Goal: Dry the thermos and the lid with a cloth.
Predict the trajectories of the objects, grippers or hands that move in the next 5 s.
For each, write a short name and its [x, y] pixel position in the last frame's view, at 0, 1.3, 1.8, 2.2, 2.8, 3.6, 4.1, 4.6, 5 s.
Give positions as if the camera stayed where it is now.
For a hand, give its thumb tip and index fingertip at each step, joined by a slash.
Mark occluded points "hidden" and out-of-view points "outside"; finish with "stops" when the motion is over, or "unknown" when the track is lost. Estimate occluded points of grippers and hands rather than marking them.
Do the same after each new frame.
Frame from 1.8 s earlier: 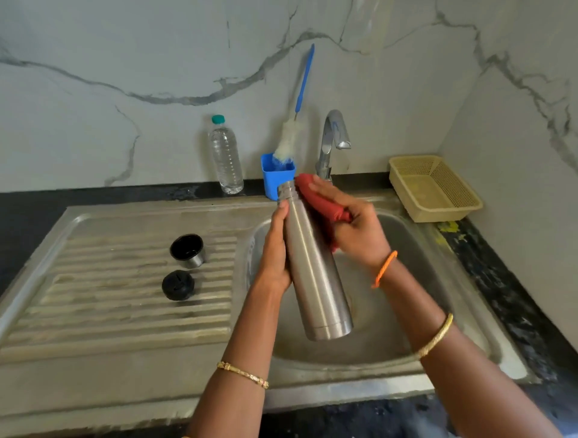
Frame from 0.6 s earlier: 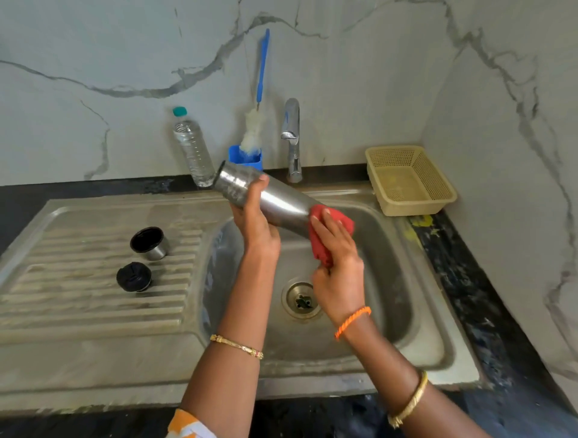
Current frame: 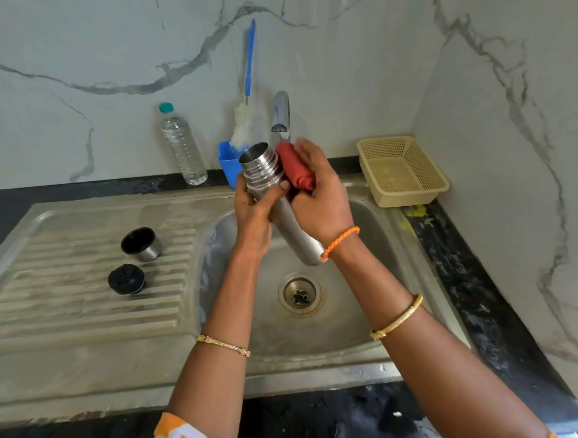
stainless steel thermos: [284, 213] [289, 243] [286, 240] [278, 227] [278, 220] [267, 215] [267, 222] [263, 209] [267, 197]
red cloth: [295, 167] [305, 205] [296, 206] [315, 217] [348, 229] [335, 237] [338, 257] [318, 231] [317, 192]
left hand: [289, 185]/[270, 163] [285, 188]/[295, 194] [265, 172]/[280, 184] [225, 174]/[260, 179] [241, 185]/[238, 196] [226, 200]/[228, 216] [229, 199]/[222, 217] [234, 176]/[224, 190] [234, 145]/[235, 157]
right hand: [290, 192]/[293, 143] [298, 241]/[296, 198] [296, 224]/[283, 205] [327, 244]/[294, 208] [348, 242]/[338, 203] [331, 271]/[332, 222] [340, 272]/[344, 223] [307, 272]/[282, 244] [325, 200]/[302, 175]

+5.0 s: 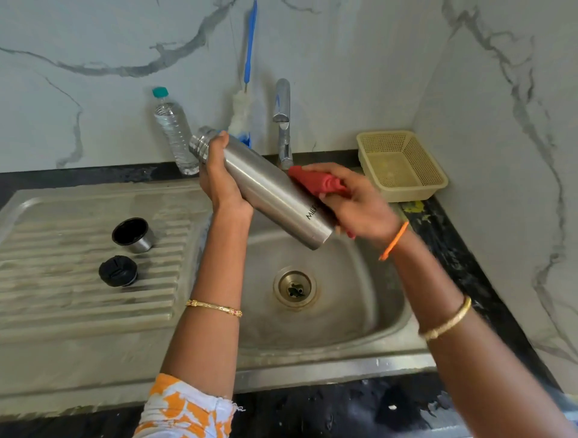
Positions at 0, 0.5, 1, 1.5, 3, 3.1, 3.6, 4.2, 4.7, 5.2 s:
stainless steel thermos: [266, 190] [281, 193] [289, 209] [280, 196] [273, 236] [270, 236] [286, 241] [284, 237] [266, 216] [263, 231]
red cloth: [320, 185] [352, 219] [328, 226] [323, 233] [278, 182] [282, 193] [293, 184] [288, 184] [318, 269] [299, 235]
left hand: [235, 134]/[234, 147] [271, 169]/[254, 162] [279, 176]/[264, 178] [252, 163]/[241, 171] [258, 175]/[256, 173] [254, 172]/[251, 171] [249, 152]/[269, 174] [248, 152]/[257, 176] [223, 154]/[233, 159] [236, 167]/[246, 169]
right hand: [328, 194]/[304, 167] [359, 217]/[346, 207] [324, 265]/[318, 220] [321, 264]/[305, 230] [278, 201]/[269, 174] [288, 224]/[272, 191] [298, 199]/[279, 173] [295, 206]/[275, 173] [324, 277]/[316, 242] [297, 232]/[283, 213]

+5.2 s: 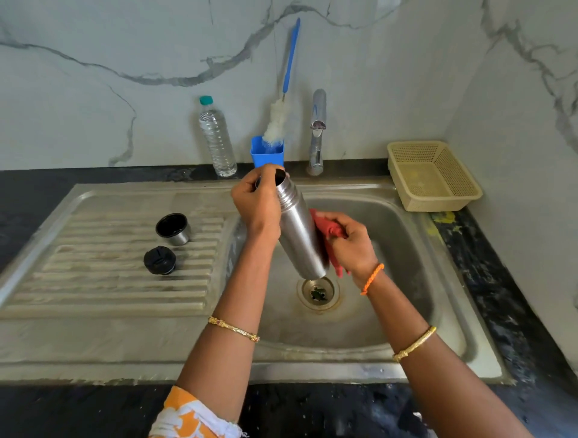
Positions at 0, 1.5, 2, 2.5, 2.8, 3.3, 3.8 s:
stainless steel thermos: [298, 229] [302, 215] [289, 218] [295, 225] [320, 233] [347, 219] [344, 219]
red cloth: [329, 237] [352, 276] [352, 268] [365, 269] [409, 228] [445, 147] [414, 171]
left hand: [276, 169]/[286, 171] [270, 172]/[265, 175] [268, 176]/[258, 173] [294, 182]/[278, 177] [345, 199]/[330, 188] [374, 190]/[358, 181] [368, 195]/[354, 188]
right hand: [327, 234]/[315, 215] [363, 272]/[367, 248] [356, 265]/[352, 244] [371, 261]/[369, 242] [415, 217]/[416, 208] [443, 139]/[449, 127] [425, 181]/[415, 171]

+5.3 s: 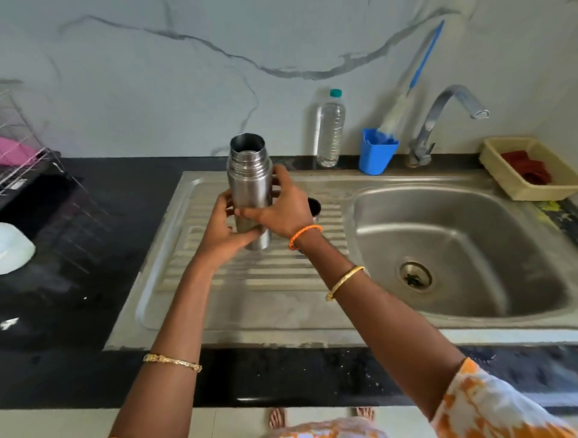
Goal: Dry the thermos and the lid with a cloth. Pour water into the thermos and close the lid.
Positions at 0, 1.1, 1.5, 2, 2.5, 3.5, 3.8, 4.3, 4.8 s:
stainless steel thermos: [251, 194] [235, 192] stops
clear plastic water bottle: [331, 131] [331, 131] [331, 131] [332, 129] [339, 118] [345, 200] [342, 209] [315, 208] [292, 241]
teal bottle cap: [336, 92] [336, 92] [336, 92] [335, 96] [342, 67] [364, 137] [362, 152] [359, 127] [340, 296]
left hand: [266, 228]/[243, 193] [254, 222]/[217, 200] [327, 182]/[320, 172] [348, 132]/[319, 128] [357, 116]/[337, 107] [367, 207]/[354, 176] [363, 215]/[349, 184] [334, 218]/[321, 192] [315, 249]/[297, 220]
right hand: [238, 211]/[262, 173] [230, 216]/[251, 177] [326, 158]/[326, 160] [346, 91]/[342, 95] [342, 56]/[352, 75] [364, 136]/[353, 130] [346, 147]/[356, 154] [356, 139]/[349, 129] [340, 302]/[336, 287]

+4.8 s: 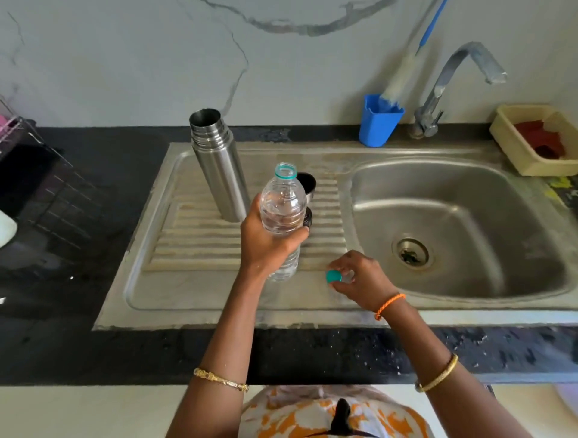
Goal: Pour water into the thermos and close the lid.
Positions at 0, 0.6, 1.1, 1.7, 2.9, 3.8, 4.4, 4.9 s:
stainless steel thermos: [221, 170] [221, 170] [221, 170] [226, 169] [233, 173] stops
clear plastic water bottle: [283, 222] [287, 225] [296, 161] [277, 124] [300, 103] [302, 108] [301, 103] [303, 103]
left hand: [307, 230]/[287, 200] [313, 235]/[297, 209] [266, 175]/[223, 152] [247, 174]/[215, 152] [255, 182]/[222, 155] stops
right hand: [333, 283]/[329, 267] [293, 267]/[299, 216] [277, 184]/[301, 140] [282, 152]/[272, 99] [304, 121]/[280, 73] [306, 127]/[282, 77] [306, 123]/[280, 73] [310, 123]/[283, 74]

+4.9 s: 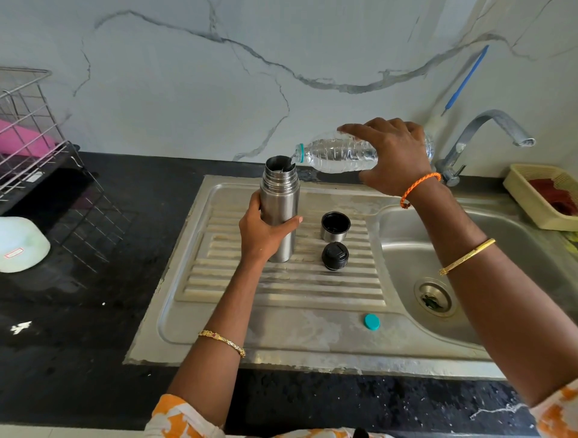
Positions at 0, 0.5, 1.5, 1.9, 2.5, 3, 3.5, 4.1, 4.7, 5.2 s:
clear plastic water bottle: [361, 152] [361, 149] [365, 145] [365, 143] [366, 138] [367, 134] [361, 126] [352, 112] [334, 101] [310, 92]
right hand: [364, 169]/[343, 126] [362, 166]/[342, 121] [369, 161]/[343, 119] [371, 157]/[343, 118] [375, 149]/[344, 112] [375, 146]/[339, 110] [372, 137]/[332, 105] [353, 124]/[315, 98] [325, 112]/[293, 100] [310, 126]/[290, 127]

